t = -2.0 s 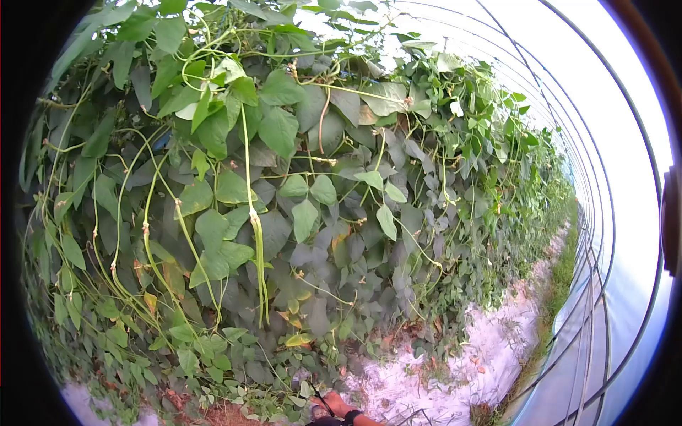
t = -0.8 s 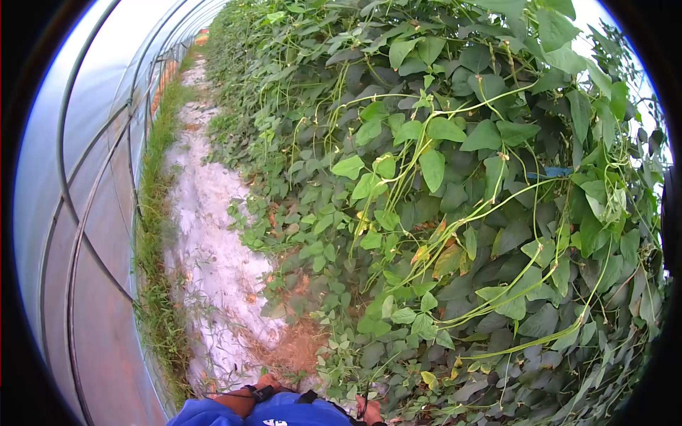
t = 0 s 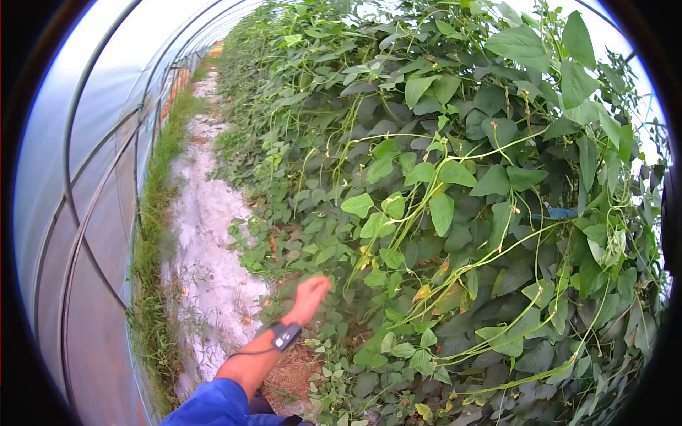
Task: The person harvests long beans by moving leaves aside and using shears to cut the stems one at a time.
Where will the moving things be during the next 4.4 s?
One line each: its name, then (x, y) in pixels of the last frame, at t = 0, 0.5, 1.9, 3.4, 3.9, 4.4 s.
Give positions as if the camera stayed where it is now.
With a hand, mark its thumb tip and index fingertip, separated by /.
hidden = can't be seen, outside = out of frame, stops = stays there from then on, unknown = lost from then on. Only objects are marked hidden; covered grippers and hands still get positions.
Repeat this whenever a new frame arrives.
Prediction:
trailing vine shoot with long beans: (410, 202) (419, 214) (374, 201) hidden hidden (402, 200)

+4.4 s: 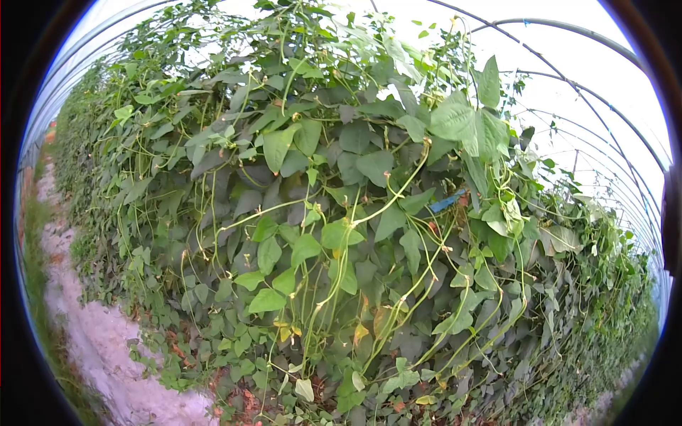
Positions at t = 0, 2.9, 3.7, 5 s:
black shears: hidden hidden (270, 59) (304, 103)

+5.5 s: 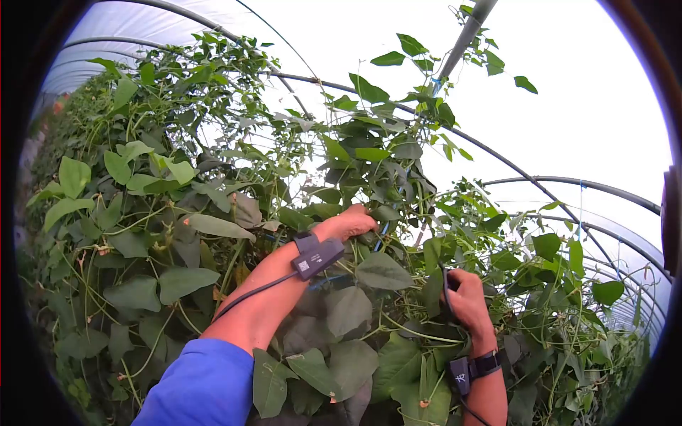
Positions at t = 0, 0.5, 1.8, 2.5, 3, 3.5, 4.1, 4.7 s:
black shears: (447, 281) (417, 202) (426, 233) (415, 239) (414, 239) (417, 240) (418, 241) (395, 245)
tangled leafy bean vine bunch: (384, 165) (379, 157) (388, 150) (389, 156) (392, 164) (389, 162) (382, 159) (384, 157)
left hand: (377, 226)/(371, 226) (387, 231)/(376, 225) (394, 188)/(391, 186) (381, 213)/(367, 197) (389, 203)/(371, 188) (385, 207)/(380, 204) (381, 214)/(378, 214) (399, 211)/(395, 205)
right hand: (435, 282)/(445, 284) (402, 199)/(404, 211) (403, 230)/(403, 225) (399, 230)/(396, 234) (398, 228)/(395, 233) (400, 231)/(399, 235) (402, 232)/(401, 235) (382, 253)/(394, 254)

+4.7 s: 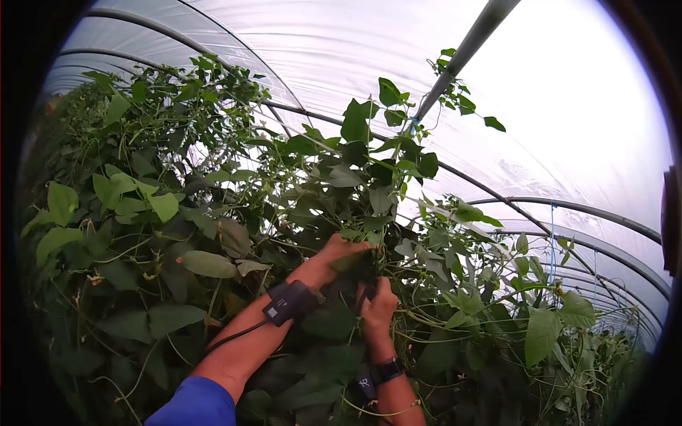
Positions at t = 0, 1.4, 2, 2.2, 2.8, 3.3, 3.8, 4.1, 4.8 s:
black shears: (374, 277) (505, 287) (519, 266) (520, 274) (503, 305) (487, 235) (392, 236) (439, 265) (386, 233)
tangled leafy bean vine bunch: (364, 197) (356, 206) (357, 204) (356, 207) (352, 207) (350, 206) (344, 206) (345, 213) (350, 209)
left hand: (377, 248)/(374, 242) (361, 262)/(353, 249) (359, 263)/(351, 252) (359, 264)/(352, 253) (357, 262)/(354, 252) (356, 263)/(354, 250) (352, 260)/(351, 245) (353, 267)/(352, 249) (356, 266)/(350, 250)
right hand: (362, 284)/(373, 284) (496, 274)/(509, 295) (509, 262)/(518, 275) (512, 268)/(516, 285) (493, 308)/(504, 314) (469, 246)/(469, 260) (377, 235)/(376, 245) (421, 258)/(420, 266) (374, 235)/(380, 249)

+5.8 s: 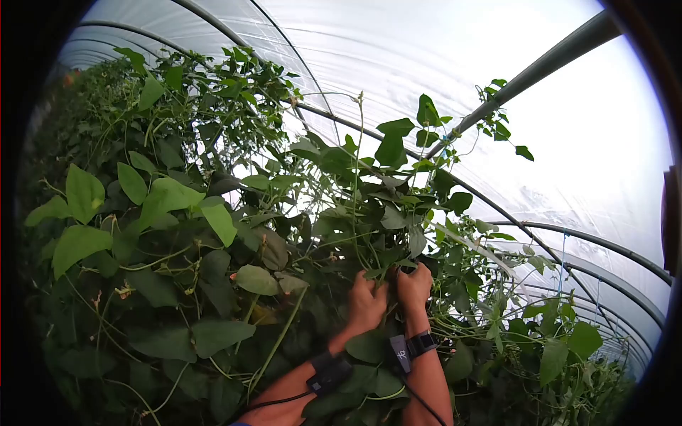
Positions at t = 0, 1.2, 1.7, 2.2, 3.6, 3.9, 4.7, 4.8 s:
black shears: (403, 268) (420, 281) (416, 284) (418, 282) (486, 250) (449, 214) stops
tangled leafy bean vine bunch: (386, 224) (410, 213) (408, 216) (404, 217) (406, 228) stops
left hand: (384, 283)/(374, 271) (430, 247)/(415, 220) (422, 257)/(403, 228) (415, 257)/(400, 234) (417, 271)/(416, 262) (408, 274)/(407, 263) (413, 282)/(408, 269) (412, 281)/(408, 270)
right hand: (394, 266)/(408, 273) (400, 282)/(410, 283) (397, 285)/(409, 284) (398, 283)/(411, 283) (467, 241)/(474, 244) (429, 212)/(443, 224) (434, 219)/(444, 224) (437, 220)/(446, 225)

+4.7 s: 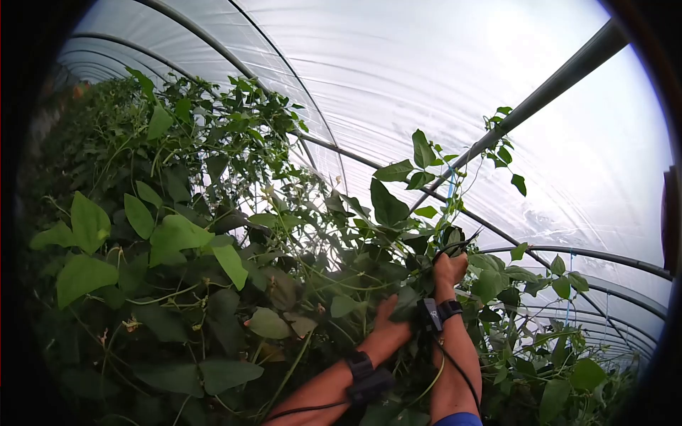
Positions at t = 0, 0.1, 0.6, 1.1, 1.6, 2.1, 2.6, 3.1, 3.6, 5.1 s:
black shears: (456, 248) (460, 249) (462, 277) (454, 317) (433, 339) hidden hidden hidden (458, 368) (456, 319)
tangled leafy bean vine bunch: (407, 261) (410, 261) (415, 264) (403, 286) (381, 293) (408, 284) (414, 289) (416, 293) (408, 297) (409, 296)
left hand: (422, 317)/(417, 304) (421, 315)/(417, 304) (420, 312)/(416, 306) (365, 382)/(365, 381) (306, 334)/(302, 323) (406, 316)/(438, 288) (405, 322)/(421, 312) (406, 329)/(407, 325) (369, 330)/(373, 319) unknown
right hand: (442, 253)/(451, 257) (445, 253)/(454, 257) (452, 265)/(443, 262) (429, 316)/(437, 304) (421, 323)/(430, 312) (430, 327)/(438, 311) (426, 333)/(436, 318) (427, 339)/(437, 332) (448, 362)/(452, 354) (444, 312)/(440, 325)

